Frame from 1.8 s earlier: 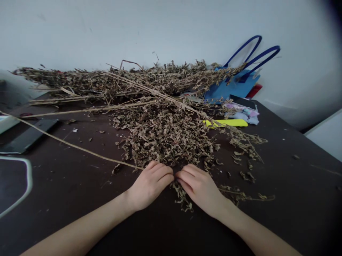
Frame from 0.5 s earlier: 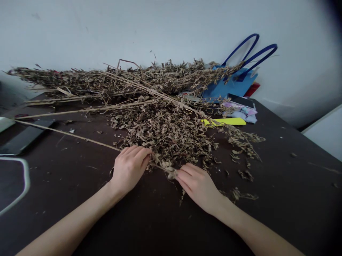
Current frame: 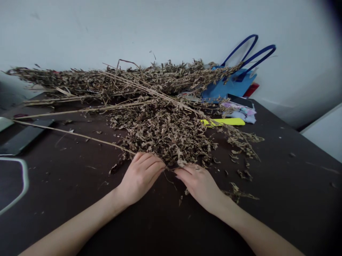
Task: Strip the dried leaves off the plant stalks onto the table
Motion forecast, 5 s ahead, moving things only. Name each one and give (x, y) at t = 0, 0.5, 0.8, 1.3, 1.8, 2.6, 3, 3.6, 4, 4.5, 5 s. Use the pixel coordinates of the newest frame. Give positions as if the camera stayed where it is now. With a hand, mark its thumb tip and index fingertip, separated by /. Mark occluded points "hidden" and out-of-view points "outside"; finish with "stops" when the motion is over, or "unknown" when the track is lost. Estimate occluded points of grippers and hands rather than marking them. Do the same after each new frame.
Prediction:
long dried plant stalk: (128, 151) (128, 156) (128, 158) (128, 158) (128, 158) (115, 152) (128, 158) (125, 155) stops
left hand: (163, 169)/(166, 167) (169, 177)/(170, 177) (165, 172)/(165, 178) (163, 170)/(163, 179) (163, 170)/(163, 179) (151, 153)/(150, 152) (168, 179)/(171, 176) (166, 175)/(168, 174) (161, 169)/(163, 167) (167, 179)/(173, 177) (169, 182)/(173, 180)
right hand: (179, 175)/(173, 173) (176, 180)/(173, 181) (174, 182)/(174, 186) (175, 182)/(176, 188) (175, 182)/(178, 189) (175, 181)/(175, 186) (174, 181)/(174, 183) (194, 169)/(190, 170) (193, 179)/(193, 182) (190, 179)/(191, 185) (191, 182)/(194, 189)

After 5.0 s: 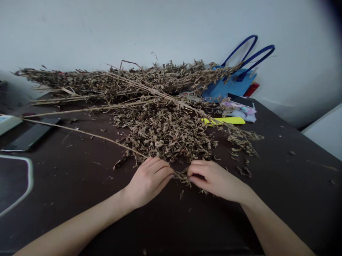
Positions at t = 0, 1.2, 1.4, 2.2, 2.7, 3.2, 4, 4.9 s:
long dried plant stalk: (128, 148) (128, 139) (128, 138) (127, 140) (128, 140) (129, 142) (126, 149) (126, 149)
left hand: (171, 176)/(174, 175) (169, 167)/(167, 177) (169, 169)/(169, 173) (167, 161)/(173, 152) (167, 160)/(171, 154) (174, 167)/(171, 173) (171, 163)/(169, 167) (172, 165)/(169, 168)
right hand: (192, 177)/(195, 183) (189, 174)/(192, 180) (189, 172)/(191, 176) (184, 173)/(186, 176) (185, 173)/(186, 177) (187, 171)/(186, 175) (194, 164)/(192, 168) (188, 169)/(187, 175)

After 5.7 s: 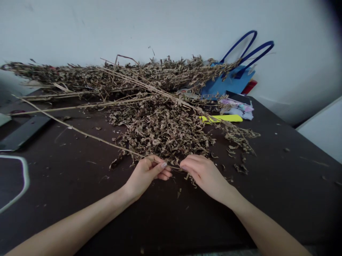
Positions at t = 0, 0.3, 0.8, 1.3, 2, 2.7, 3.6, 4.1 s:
right hand: (184, 165)/(182, 172) (186, 165)/(183, 172) (184, 165)/(181, 172) (185, 165)/(182, 171) (184, 166)/(180, 170) (180, 166)/(181, 173) (179, 165)/(178, 172) (178, 166)/(174, 172)

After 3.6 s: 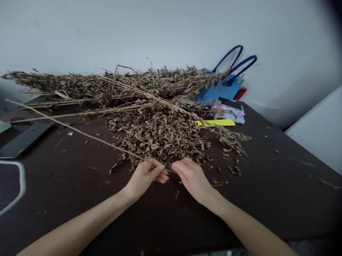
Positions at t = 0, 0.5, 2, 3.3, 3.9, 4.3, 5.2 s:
right hand: (176, 168)/(176, 175) (175, 169)/(172, 175) (184, 163)/(179, 162) (184, 175)/(177, 180) (184, 177)/(175, 180) (184, 178)/(176, 182) (187, 164)/(178, 163)

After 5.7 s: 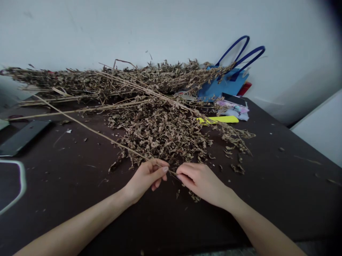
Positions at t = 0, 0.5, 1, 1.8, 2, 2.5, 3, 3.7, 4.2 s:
long dried plant stalk: (123, 146) (123, 148) (126, 139) (123, 147) (123, 147) (123, 146) (122, 144) stops
left hand: (169, 168)/(169, 168) (174, 176)/(171, 180) (166, 167)/(163, 172) (171, 171)/(169, 174) (170, 170)/(168, 175) (169, 167)/(166, 173) (166, 164)/(163, 170) stops
right hand: (180, 175)/(179, 179) (179, 178)/(179, 183) (188, 173)/(187, 181) (179, 179)/(178, 181) (183, 173)/(180, 171) (194, 155)/(194, 159) (202, 148)/(196, 141) (191, 159)/(183, 162) (195, 154)/(192, 157)

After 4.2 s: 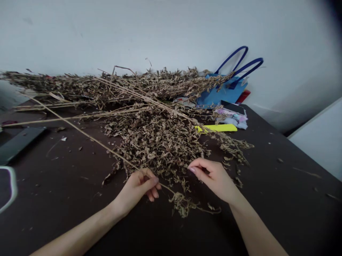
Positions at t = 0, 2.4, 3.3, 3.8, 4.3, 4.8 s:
long dried plant stalk: (118, 155) (119, 161) (116, 159) (115, 168) (116, 167) (115, 162)
left hand: (161, 177)/(157, 184) (161, 177)/(158, 180) (159, 175)/(158, 180) (166, 186)/(163, 192) (166, 184)/(162, 190) (163, 180)/(158, 186)

